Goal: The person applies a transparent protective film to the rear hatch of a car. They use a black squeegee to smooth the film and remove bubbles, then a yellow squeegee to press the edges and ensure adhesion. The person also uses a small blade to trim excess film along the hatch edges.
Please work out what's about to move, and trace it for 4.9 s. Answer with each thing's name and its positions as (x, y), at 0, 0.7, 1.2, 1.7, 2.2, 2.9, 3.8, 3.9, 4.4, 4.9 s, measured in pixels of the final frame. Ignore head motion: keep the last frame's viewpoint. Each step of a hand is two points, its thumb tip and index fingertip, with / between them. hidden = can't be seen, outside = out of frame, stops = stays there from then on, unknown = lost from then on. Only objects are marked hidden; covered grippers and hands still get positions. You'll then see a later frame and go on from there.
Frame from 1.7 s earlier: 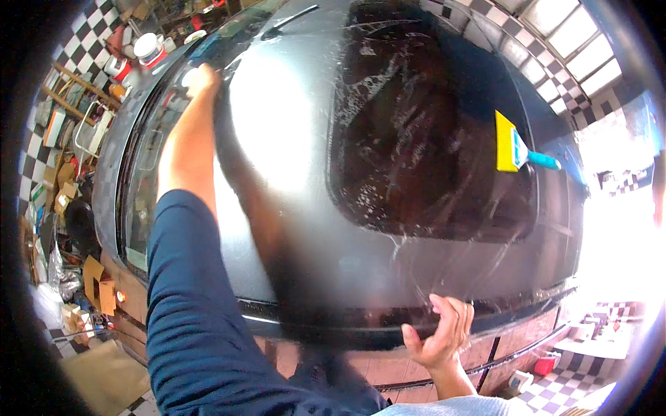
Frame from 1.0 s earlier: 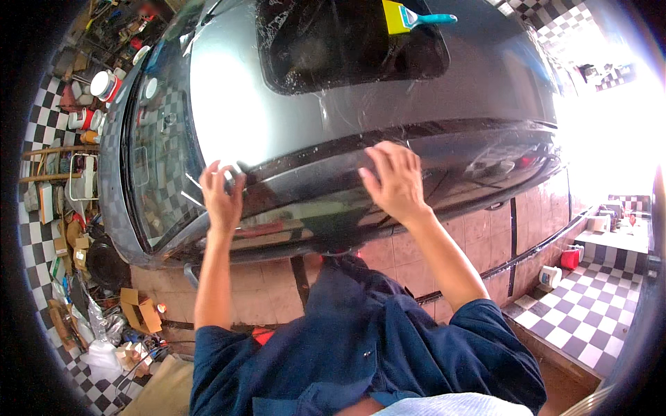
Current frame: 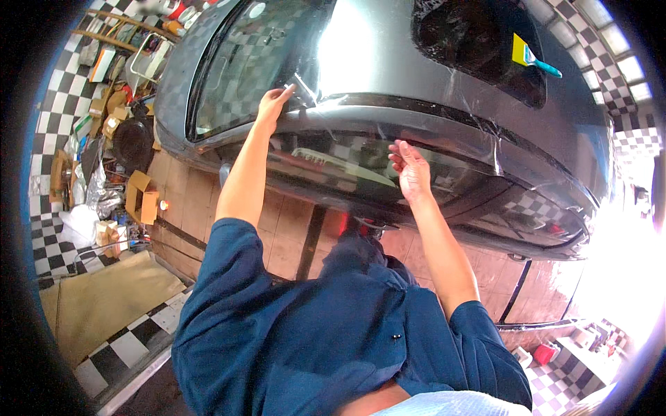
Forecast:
yellow squeegee with teal handle: (529, 57) (529, 57) (529, 57) (529, 57) (525, 60) (519, 57) (435, 56) (499, 33) (490, 105) (513, 138)
transparent protective film: (437, 73) (439, 76) (441, 73) (453, 80) (443, 81) (438, 82) (432, 71) (440, 76) stops
left hand: (293, 90)/(287, 95) (289, 91)/(285, 98) (281, 96)/(277, 103) (285, 99)/(277, 108) (259, 103)/(266, 113) (260, 106)/(268, 115) (260, 109)/(267, 118) (263, 105)/(270, 114) stops
right hand: (404, 145)/(398, 143) (343, 132)/(332, 144) (339, 136)/(329, 150) (353, 165)/(351, 170) (547, 65)/(548, 79) (519, 66)/(524, 59) (456, 66)/(456, 62) (497, 36)/(499, 29) (504, 126)/(503, 124) (527, 155)/(526, 145)

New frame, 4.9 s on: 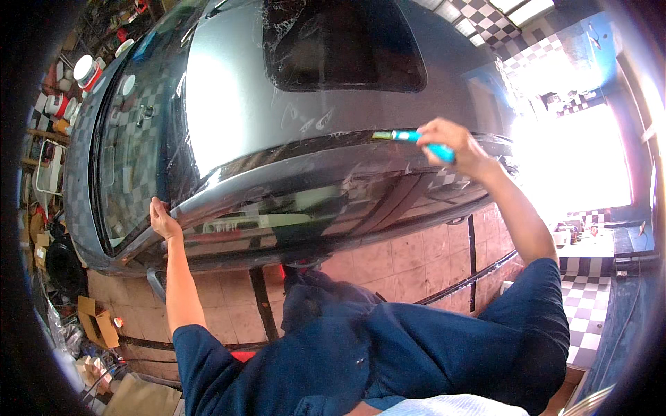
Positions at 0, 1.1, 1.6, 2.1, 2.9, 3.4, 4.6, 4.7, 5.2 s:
yellow squeegee with teal handle: (408, 137) (305, 83) (251, 100) (410, 47) (403, 10) (229, 26) (201, 113) (174, 147) (264, 46)
transparent protective film: (317, 94) (298, 94) (294, 92) (302, 94) (311, 95) (305, 100) (310, 96) (310, 94) (307, 89)
left hand: (152, 199)/(164, 207) (156, 197)/(167, 204) (157, 200)/(167, 209) (160, 203)/(169, 211) (159, 207)/(170, 214) (151, 213)/(161, 220) (158, 199)/(167, 209) stops
right hand: (428, 145)/(425, 135) (324, 104)/(323, 94) (264, 105)/(263, 91) (407, 33)/(418, 38) (390, 0)/outside (228, 20)/(236, 13) (217, 112)/(225, 111) (183, 149)/(189, 142) (266, 52)/(272, 51)

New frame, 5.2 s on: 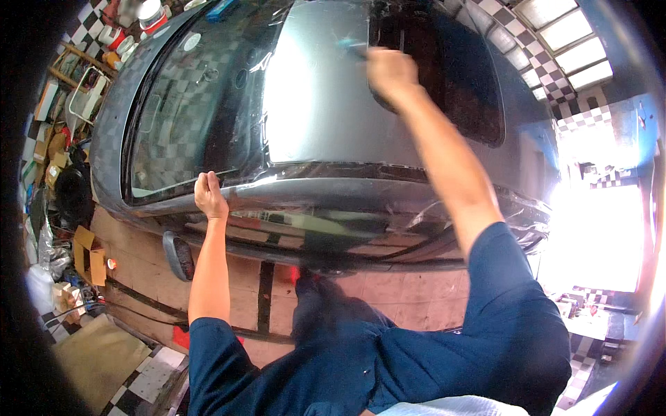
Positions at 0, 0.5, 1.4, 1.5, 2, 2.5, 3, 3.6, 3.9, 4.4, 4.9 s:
yellow squeegee with teal handle: (362, 52) (459, 75) (297, 49) (323, 44) (314, 63) (311, 55) (256, 164) (345, 155) (390, 243) (448, 298) (442, 299)
transparent protective film: (390, 109) (391, 103) (379, 94) (383, 93) (387, 87) (390, 87) (398, 106) (391, 112) (393, 110) (403, 108) (403, 108)
left hand: (209, 172)/(212, 185) (215, 170)/(215, 184) (215, 174)/(215, 188) (217, 173)/(216, 186) (219, 169)/(217, 183) (220, 167)/(218, 181) (215, 166)/(214, 180) (202, 169)/(207, 181) (191, 177)/(198, 182) (262, 312)/(263, 320) (279, 262)/(279, 266)
right hand: (366, 60)/(369, 60) (450, 64)/(460, 65) (264, 61)/(274, 59) (294, 55)/(304, 55) (300, 65)/(306, 65) (286, 65)/(297, 63) (271, 156)/(273, 152) (360, 147)/(356, 144) (391, 257)/(390, 234) (458, 304)/(456, 297) (453, 304)/(451, 296)

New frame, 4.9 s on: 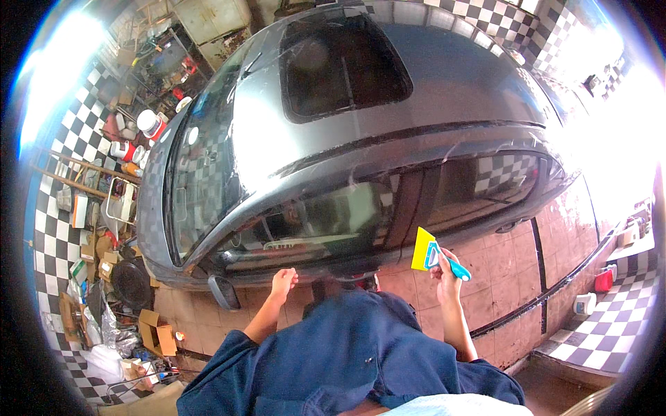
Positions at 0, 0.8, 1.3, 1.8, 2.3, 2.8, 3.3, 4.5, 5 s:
yellow squeegee with teal handle: (432, 255) (436, 254) (434, 255) (432, 250) (433, 247) (434, 240) (435, 247) (448, 284) (443, 271)
left hand: (293, 269)/(295, 274) (304, 287)/(305, 293) (301, 296)/(302, 303) (305, 289)/(306, 294) (306, 295)/(308, 301) (311, 286)/(313, 291) (304, 300)/(306, 305) (308, 283)/(309, 289) (307, 292)/(308, 297)
right hand: (444, 256)/(443, 251) (446, 252)/(445, 248) (444, 253)/(444, 248) (442, 248)/(443, 244) (444, 246)/(445, 242) (445, 237)/(446, 233) (447, 245)/(447, 241) (456, 282)/(458, 281) (452, 270)/(454, 268)

